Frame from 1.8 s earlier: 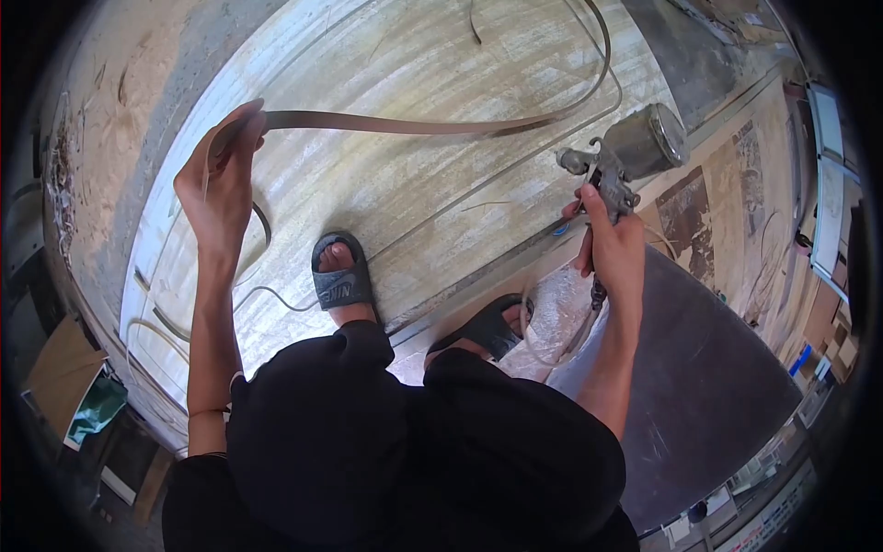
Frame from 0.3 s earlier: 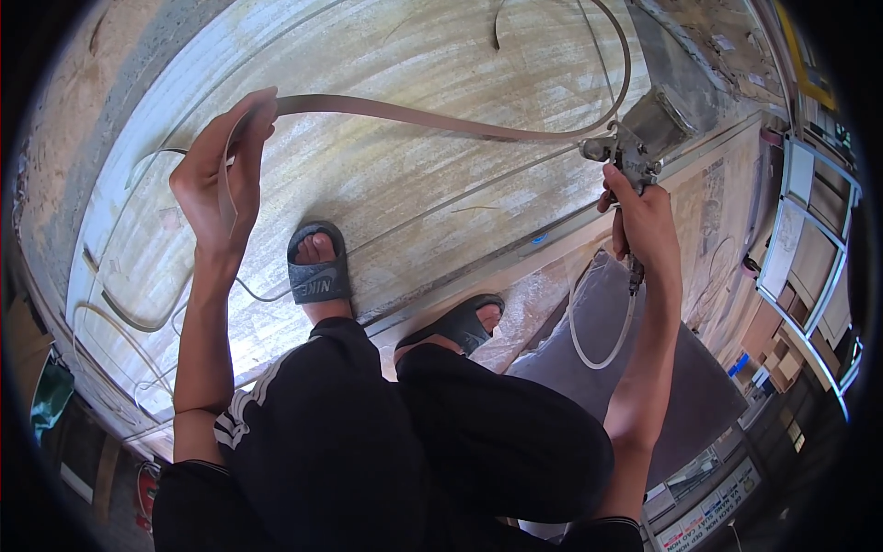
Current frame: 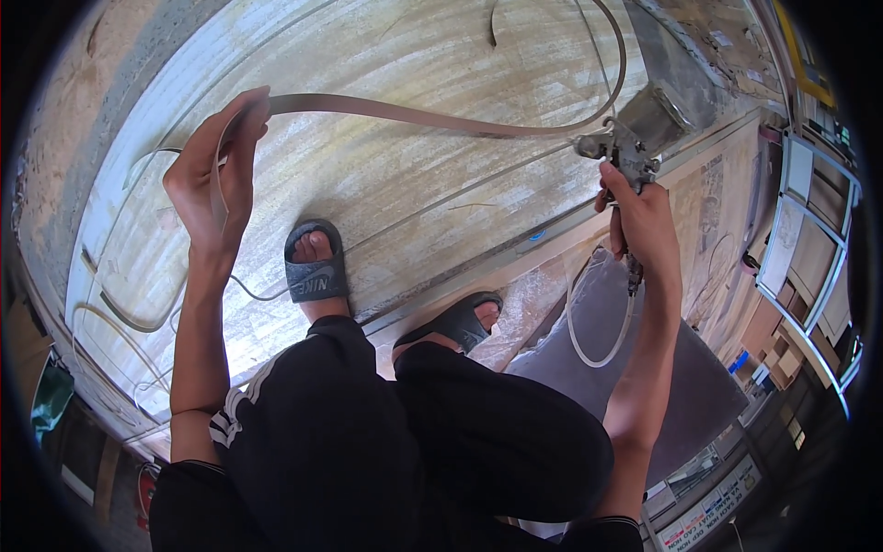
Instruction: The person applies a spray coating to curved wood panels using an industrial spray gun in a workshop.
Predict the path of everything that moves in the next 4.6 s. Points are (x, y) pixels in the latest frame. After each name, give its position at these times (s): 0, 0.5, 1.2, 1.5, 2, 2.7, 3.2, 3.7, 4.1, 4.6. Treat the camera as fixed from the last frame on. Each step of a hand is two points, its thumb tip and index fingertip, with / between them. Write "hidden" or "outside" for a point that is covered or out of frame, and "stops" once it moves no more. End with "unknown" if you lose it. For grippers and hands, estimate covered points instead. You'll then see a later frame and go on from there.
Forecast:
metal spray gun with cup: (631, 146) (638, 149) (621, 155) (600, 153) (580, 152) (579, 160) (561, 164) (536, 158) (516, 156) (479, 146)
long brown edge banding strip: (513, 131) (519, 134) (515, 133) (514, 135) (507, 134) (510, 134) (503, 134) (480, 131) (466, 131) (435, 127)
left hand: (255, 120)/(256, 91) (256, 118)/(257, 90) (254, 121)/(257, 93) (255, 125)/(257, 95) (254, 119)/(257, 96) (252, 115)/(253, 98) (242, 112)/(257, 97) (235, 122)/(236, 111) (223, 121)/(234, 112) (215, 134)/(217, 120)
right hand: (606, 168)/(602, 202) (617, 168)/(613, 209) (597, 181)/(592, 209) (579, 185)/(574, 218) (557, 189)/(551, 224) (551, 193)/(543, 234) (529, 202)/(529, 238) (505, 201)/(506, 242) (485, 203)/(492, 240) (455, 190)/(464, 235)

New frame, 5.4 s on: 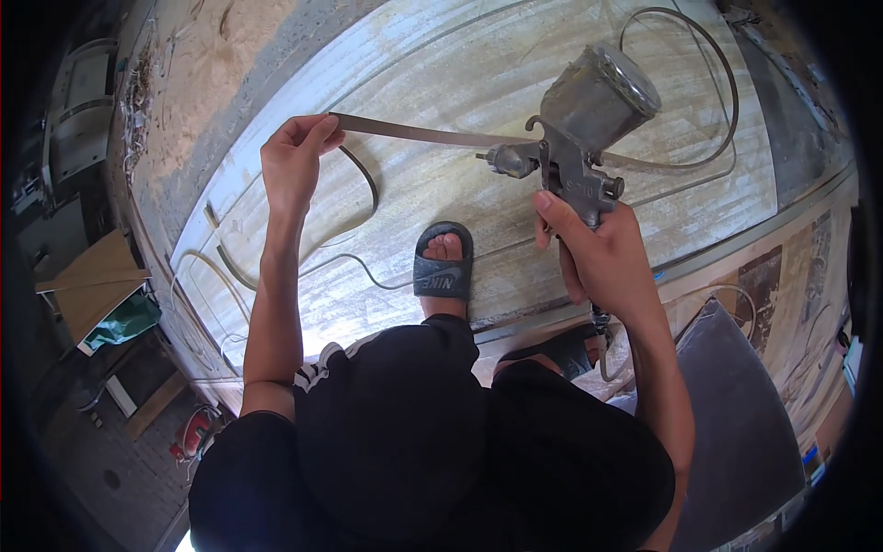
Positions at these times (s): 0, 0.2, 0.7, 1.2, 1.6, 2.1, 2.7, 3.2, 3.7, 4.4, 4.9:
metal spray gun with cup: (570, 155) (553, 144) (517, 123) (496, 122) (493, 129) (506, 136) (527, 140) (610, 166) (742, 232) (778, 307) (717, 290)
long brown edge banding strip: (607, 161) (597, 155) (587, 156) (578, 154) (576, 155) (577, 155) (583, 154) (557, 150) (594, 152) (636, 160) (636, 160)
left hand: (328, 118)/(330, 117) (322, 110)/(326, 107) (324, 108)/(327, 104) (325, 102)/(328, 98) (324, 101)/(327, 95) (325, 97)/(330, 92) (328, 95)/(334, 88) (331, 96)/(336, 91) (323, 91)/(323, 84) outside outside
right hand: (545, 197)/(553, 244) (523, 185)/(533, 235) (485, 165)/(496, 210) (469, 171)/(487, 205) (471, 173)/(492, 207) (490, 179)/(509, 206) (508, 182)/(531, 210) (590, 203)/(608, 234) (713, 245)/(696, 272) (770, 310)/(753, 287) (711, 302)/(692, 286)

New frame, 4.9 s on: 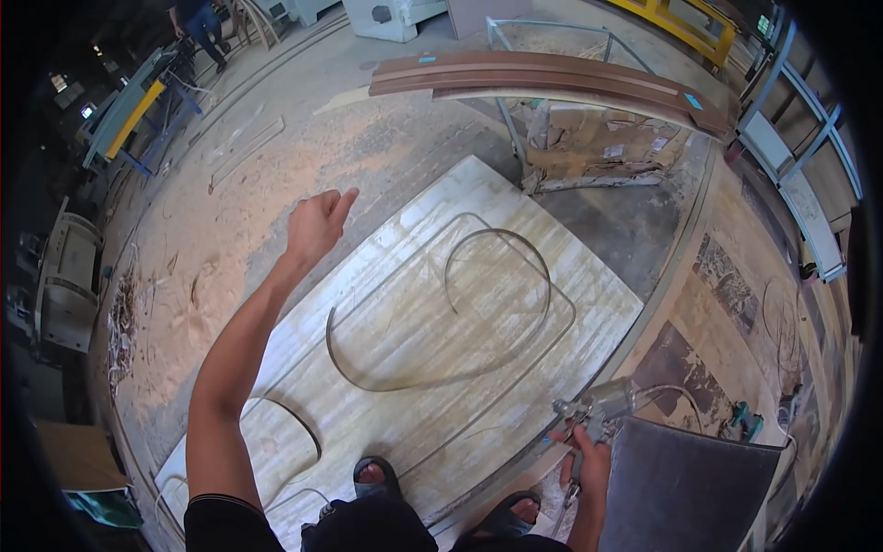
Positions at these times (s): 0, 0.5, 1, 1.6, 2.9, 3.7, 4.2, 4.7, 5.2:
metal spray gun with cup: (590, 414) (554, 446) (658, 445) (843, 348) (695, 164) (659, 191) (641, 215) (660, 195) (704, 246)
narrow L-shaped wood panel: (552, 65) (552, 65) (552, 65) (552, 65) (561, 77) (549, 31) (516, 52) (565, 35) (565, 35)
left hand: (354, 201)/(338, 222) (400, 338)/(405, 360) outside/(286, 543) (216, 500)/(234, 491) (478, 89)/(480, 82) (475, 31)/(465, 30) (471, 51)/(464, 48) (487, 135)/(488, 157) (402, 123)/(404, 127)
right hand: (585, 426)/(569, 425) (536, 463)/(529, 469) (620, 500)/(591, 496) unknown

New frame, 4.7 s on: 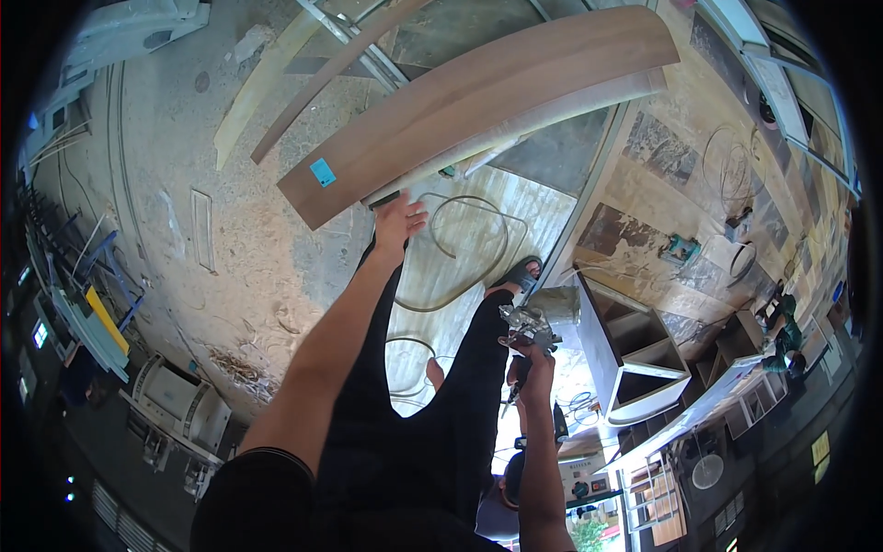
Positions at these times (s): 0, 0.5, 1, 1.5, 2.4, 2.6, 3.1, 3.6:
metal spray gun with cup: (533, 323) (553, 331) (544, 343) (504, 351) (431, 291) (374, 286) (195, 115) outside
wide curved wood panel: (462, 99) (462, 99) (460, 71) (479, 72) (454, 56) (480, 65) (480, 82) (480, 82)
left hand: (405, 192)/(414, 198) (321, 194)/(323, 189) (287, 205)/(287, 207) (266, 187)/(276, 197) (262, 143)/(262, 155) (274, 158)/(278, 168) (256, 153)/(286, 136) (219, 35)/(304, 14)
right hand: (527, 348)/(513, 340) (543, 354)/(525, 346) (536, 363)/(521, 358) (491, 384)/(481, 388) (436, 353)/(454, 333) (387, 359)/(420, 333) (219, 212)/(249, 175) (194, 63)/(348, 11)

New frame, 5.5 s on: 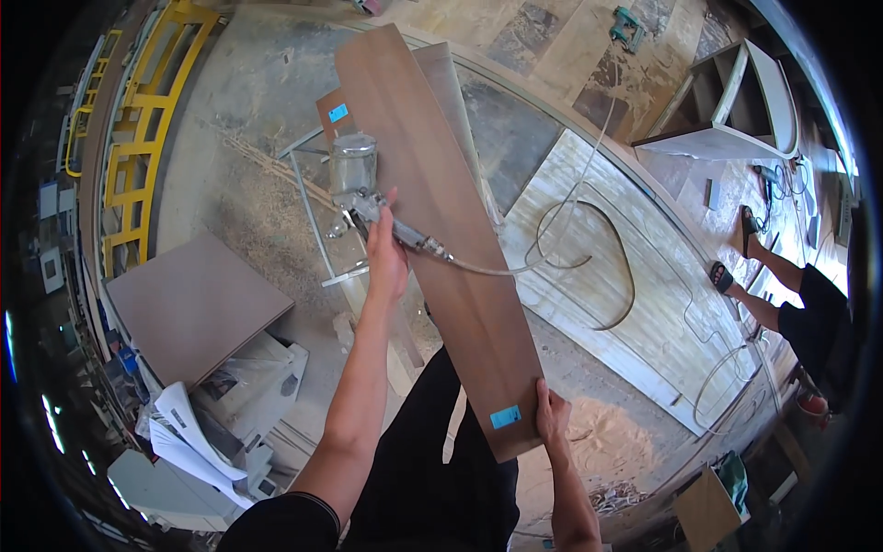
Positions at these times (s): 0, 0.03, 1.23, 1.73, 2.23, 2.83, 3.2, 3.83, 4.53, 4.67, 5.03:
metal spray gun with cup: (363, 204) (364, 209) (460, 462) (513, 490) (577, 404) (617, 337) (621, 320) (598, 313) (603, 302) (577, 310) (564, 354)
wide curved wood panel: (441, 228) (444, 234) (538, 372) (551, 380) (512, 402) (522, 374) (534, 358) (603, 404) (545, 352) (532, 340) (565, 395)
left hand: (383, 207)/(394, 190) (382, 215)/(390, 195) (500, 455)/(494, 417) (536, 488)/(547, 443) (578, 408)/(587, 371) (615, 342)/(625, 322) (624, 325)/(629, 311) (612, 321)/(616, 312) (616, 319)/(620, 311) (604, 324)/(606, 315) (591, 357)/(593, 348)
right hand: (543, 378)/(540, 399) (541, 386)/(540, 407) (580, 405)/(576, 406) (587, 411)/(581, 425) (566, 412)/(566, 422) (569, 378)/(574, 386) (568, 369)/(570, 376) (558, 371)/(559, 365) (560, 352)/(564, 344) (565, 356)/(569, 351) (609, 362)/(610, 363)

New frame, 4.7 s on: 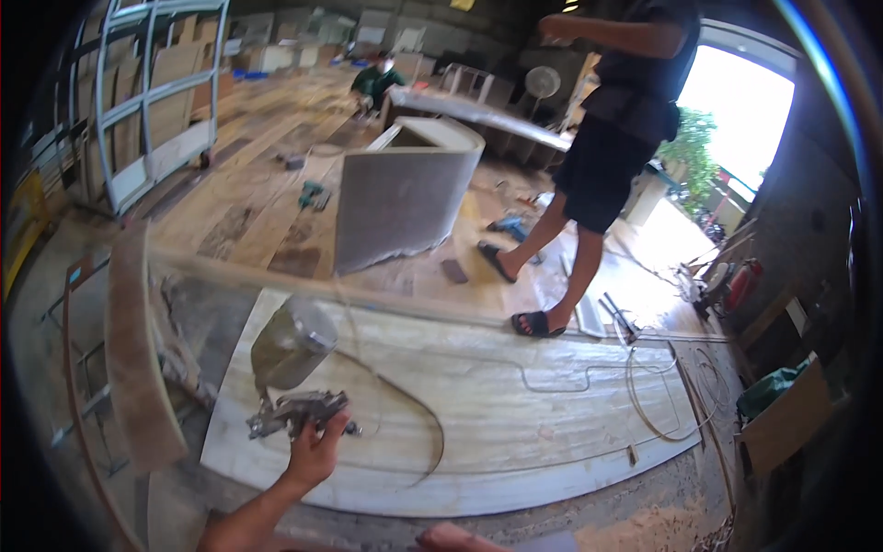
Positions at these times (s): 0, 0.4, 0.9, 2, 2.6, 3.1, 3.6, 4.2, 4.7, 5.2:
metal spray gun with cup: (295, 403) (232, 417) (241, 451) (589, 312) (533, 356) (513, 367) (523, 366) (536, 404) (506, 431) (508, 429)
wide curved wood panel: (359, 546) outside outside outside outside outside (381, 550) (369, 513) (380, 497) (361, 494)
left hand: (357, 412)/(362, 404) (301, 421)/(303, 409) (314, 462)/(310, 415) outside/(376, 550) outside outside outside/(368, 547) (340, 515)/(339, 505) (341, 493)/(338, 485) (347, 499)/(349, 481)
right hand: (427, 546)/(431, 539) (409, 465)/(412, 463) (333, 507)/(334, 444) (515, 369)/(516, 319) (496, 402)/(489, 359) (472, 405)/(469, 379) (491, 396)/(493, 370) (513, 433)/(521, 410) (482, 456)/(490, 437) (495, 453)/(500, 432)

